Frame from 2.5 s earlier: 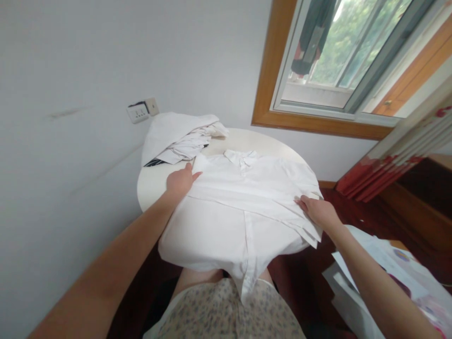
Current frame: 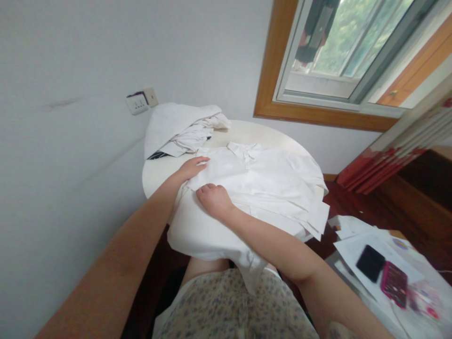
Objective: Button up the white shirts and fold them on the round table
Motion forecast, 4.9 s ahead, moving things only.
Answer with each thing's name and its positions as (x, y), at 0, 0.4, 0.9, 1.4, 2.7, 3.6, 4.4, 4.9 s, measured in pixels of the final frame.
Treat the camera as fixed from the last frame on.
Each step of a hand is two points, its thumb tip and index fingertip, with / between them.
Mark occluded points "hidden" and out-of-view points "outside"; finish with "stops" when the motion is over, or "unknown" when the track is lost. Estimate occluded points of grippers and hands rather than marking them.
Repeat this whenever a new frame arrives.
left hand: (205, 165)/(209, 160) (212, 166)/(213, 160) (213, 167)/(214, 160) (213, 166)/(213, 163) (235, 185)/(238, 174) (207, 158)/(204, 151) (202, 145)/(199, 153) (204, 135)/(203, 137)
right hand: (202, 196)/(202, 197) (214, 195)/(212, 192) (251, 208)/(242, 201) (269, 221)/(257, 213) (254, 195)/(256, 182) unknown

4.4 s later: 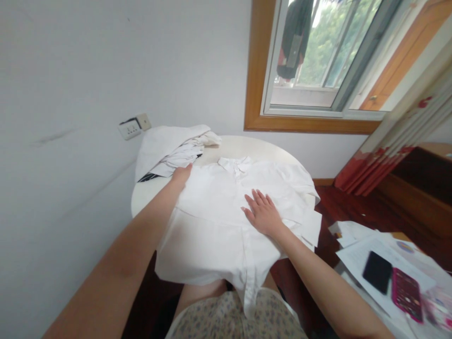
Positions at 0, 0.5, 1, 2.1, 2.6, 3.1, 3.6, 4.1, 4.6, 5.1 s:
white button-up shirt: (237, 218) (234, 216) (221, 210) (220, 213) (220, 214) (222, 217) (222, 216) (224, 213) stops
left hand: (192, 164)/(191, 171) (193, 154)/(193, 156) (183, 143)/(178, 145) (225, 179)/(224, 172) stops
right hand: (245, 209)/(247, 196) (244, 208)/(246, 195) (227, 197)/(232, 185) (231, 181)/(233, 173) unknown

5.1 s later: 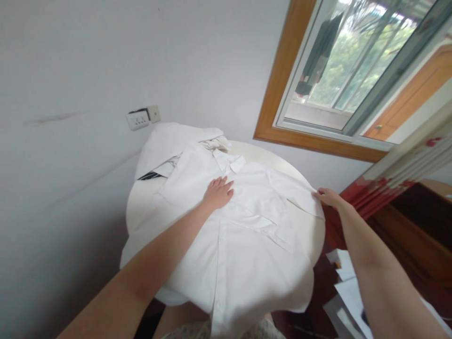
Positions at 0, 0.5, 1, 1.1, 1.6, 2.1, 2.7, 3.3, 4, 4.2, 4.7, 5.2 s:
white button-up shirt: (224, 224) (225, 225) (224, 228) (224, 228) (225, 228) (224, 228) (224, 229) (224, 231) (223, 232) stops
left hand: (232, 190)/(232, 182) (233, 190)/(233, 182) (221, 175)/(227, 176) (222, 176)/(227, 178) (230, 186)/(232, 187) (230, 188)/(232, 189) (229, 189)/(232, 190) (229, 186)/(228, 193) (222, 183)/(215, 191) (238, 197)/(240, 196) (234, 201)/(235, 203) (215, 200)/(208, 204)
right hand: (313, 194)/(317, 198) (304, 167)/(309, 174) unknown

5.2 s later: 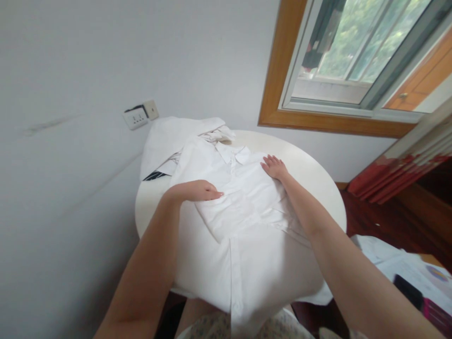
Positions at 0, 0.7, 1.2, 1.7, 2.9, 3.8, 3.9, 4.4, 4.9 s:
white button-up shirt: (234, 229) (235, 227) (252, 223) (256, 223) stops
left hand: (222, 196)/(216, 200) (244, 192)/(235, 195) (240, 191)/(231, 195) (214, 237)/(216, 231) (257, 219)/(258, 202) (254, 221)/(255, 204) (252, 222)/(254, 204) (240, 193)/(235, 189) (242, 187)/(235, 188)
right hand: (262, 164)/(265, 158) (252, 187)/(256, 176) unknown

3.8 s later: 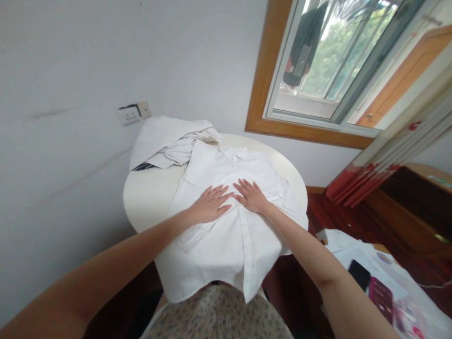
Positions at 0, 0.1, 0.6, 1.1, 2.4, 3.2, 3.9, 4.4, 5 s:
left hand: (230, 207)/(233, 194) (228, 207)/(232, 194) (220, 184)/(216, 181) (223, 180)/(217, 182) (197, 193)/(190, 195) (228, 187)/(232, 179) (231, 195)/(234, 184) (231, 195)/(234, 185) (219, 168)/(215, 161)
right hand: (235, 196)/(234, 184) (239, 197)/(238, 185) (265, 207)/(264, 195) (286, 211)/(277, 205) (287, 230)/(275, 221) (247, 193)/(244, 185) (234, 177)/(237, 170) (238, 170)/(241, 164) (241, 167)/(247, 162)

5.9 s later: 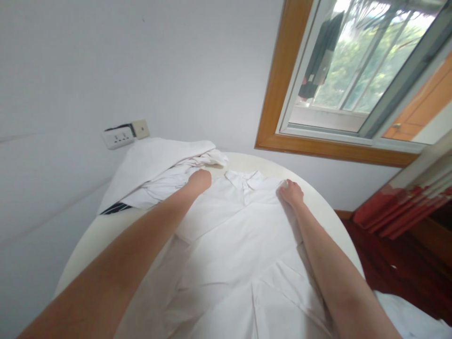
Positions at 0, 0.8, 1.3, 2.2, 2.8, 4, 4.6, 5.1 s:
white button-up shirt: (242, 264) (245, 267) (240, 315) (246, 317) (246, 305) (239, 303) (243, 299) (241, 276)
left hand: (212, 182)/(208, 180) (208, 167)/(208, 167) (181, 240)/(190, 230) (177, 221)/(171, 237) (180, 214)/(176, 219) (202, 211)/(196, 215) (192, 212)/(184, 207) (208, 205)/(214, 192)
right hand: (282, 187)/(287, 180) (278, 172)/(277, 171) (310, 242)/(304, 236) (337, 227)/(336, 219) (317, 219)/(313, 215) (282, 213)/(286, 217) (304, 207)/(310, 211) (291, 203)/(290, 193)

